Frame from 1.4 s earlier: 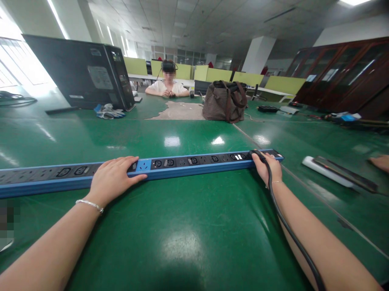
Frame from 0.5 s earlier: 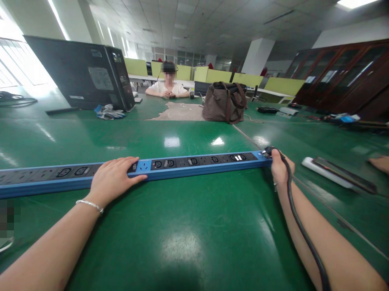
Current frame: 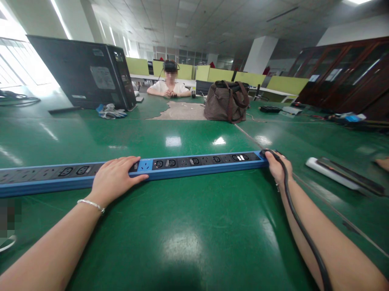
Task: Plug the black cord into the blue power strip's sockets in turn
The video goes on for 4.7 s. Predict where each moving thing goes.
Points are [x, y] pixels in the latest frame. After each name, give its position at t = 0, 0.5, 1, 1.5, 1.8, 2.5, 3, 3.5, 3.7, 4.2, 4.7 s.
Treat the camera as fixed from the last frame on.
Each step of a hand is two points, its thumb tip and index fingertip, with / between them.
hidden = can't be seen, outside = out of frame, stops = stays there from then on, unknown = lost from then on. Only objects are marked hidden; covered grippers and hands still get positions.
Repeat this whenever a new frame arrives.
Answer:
black power plug with cord: [264, 153] [264, 153] [264, 154] [264, 153] [271, 152] [257, 151] [257, 154] [258, 155] [257, 155] [257, 153] [279, 151]
right hand: [267, 152]/[264, 152] [265, 155]/[264, 152] [265, 155]/[265, 152] [266, 154]/[264, 152] [275, 152]/[271, 152] [259, 152]/[258, 151] [256, 155]/[256, 153] [257, 157]/[256, 154] [257, 156]/[256, 154] [260, 153]/[260, 153] [286, 152]/[284, 147]

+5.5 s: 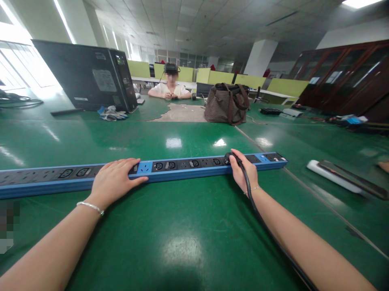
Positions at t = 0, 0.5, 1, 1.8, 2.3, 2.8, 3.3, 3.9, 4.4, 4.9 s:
black power plug with cord: [229, 157] [229, 156] [227, 158] [227, 159] [232, 156] [198, 160] [184, 159] stops
right hand: [232, 157]/[231, 151] [229, 158]/[228, 151] [228, 161]/[227, 154] [228, 161]/[227, 155] [237, 156]/[234, 151] [202, 162]/[198, 154] [184, 161]/[184, 155] [184, 163]/[185, 157] [183, 165]/[185, 160] [183, 166]/[183, 160]

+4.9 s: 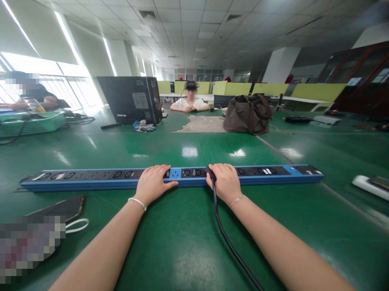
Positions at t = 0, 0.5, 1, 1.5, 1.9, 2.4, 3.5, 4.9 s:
black power plug with cord: [208, 170] [209, 171] [209, 170] [209, 170] [210, 169] [226, 154] [176, 171] [176, 170]
right hand: [209, 174]/[208, 168] [208, 174]/[208, 169] [207, 173]/[207, 167] [208, 173]/[207, 167] [208, 172]/[207, 166] [223, 159]/[223, 152] [173, 172]/[174, 168] [173, 172]/[175, 168]

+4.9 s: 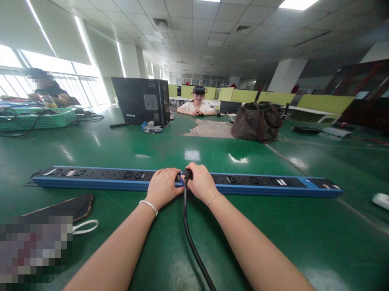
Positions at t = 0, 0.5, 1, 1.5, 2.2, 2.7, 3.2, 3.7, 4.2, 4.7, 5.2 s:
black power plug with cord: [187, 174] [182, 175] [185, 176] [186, 178] [186, 180] [186, 178] [186, 179] [186, 179] [168, 165] [147, 168] [151, 172]
left hand: [183, 184]/[181, 172] [181, 183]/[181, 171] [180, 182]/[180, 171] [179, 185]/[183, 165] [184, 180]/[194, 172] [188, 179]/[193, 172] [188, 181]/[193, 172] [189, 180]/[191, 173] [172, 168]/[171, 159] [152, 170]/[152, 160] [155, 174]/[157, 167]
right hand: [184, 176]/[185, 172] [184, 177]/[184, 174] [183, 178]/[185, 176] [185, 188]/[184, 170] [209, 194]/[203, 178] [211, 190]/[204, 178] stops

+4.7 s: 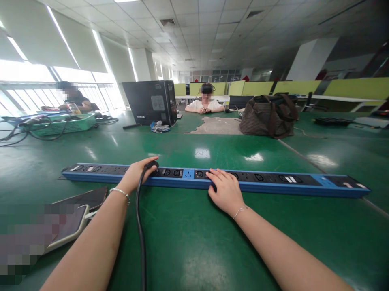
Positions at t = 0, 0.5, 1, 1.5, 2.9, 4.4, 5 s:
black power plug with cord: [152, 165] [156, 169] [153, 170] [153, 171] [154, 171] [148, 164] [188, 170]
left hand: [156, 166]/[157, 158] [159, 170]/[161, 164] [156, 172]/[157, 165] [158, 174]/[158, 165] [157, 173]/[159, 165] [150, 167]/[149, 159] [191, 173]/[192, 162]

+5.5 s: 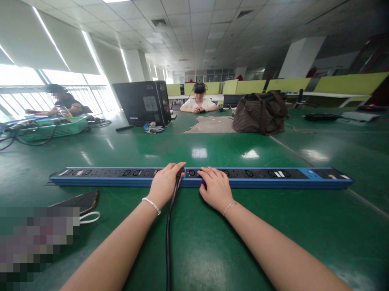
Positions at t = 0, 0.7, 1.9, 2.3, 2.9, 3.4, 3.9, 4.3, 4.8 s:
black power plug with cord: [181, 171] [180, 173] [177, 176] [177, 177] [177, 174] [178, 173] [180, 171] [196, 166] [218, 165]
left hand: [183, 174]/[186, 164] [184, 179]/[182, 162] [174, 180]/[178, 171] [175, 178]/[178, 172] [176, 180]/[178, 172] [178, 179]/[178, 172] [178, 179]/[178, 171] [182, 181]/[177, 170] [183, 182]/[177, 171]
right hand: [203, 183]/[198, 173] [191, 183]/[187, 170] [178, 179]/[174, 174] [179, 177]/[173, 172] [181, 176]/[175, 169] [182, 174]/[175, 168] [182, 173]/[176, 164] [194, 168]/[193, 160] [216, 168]/[214, 163]

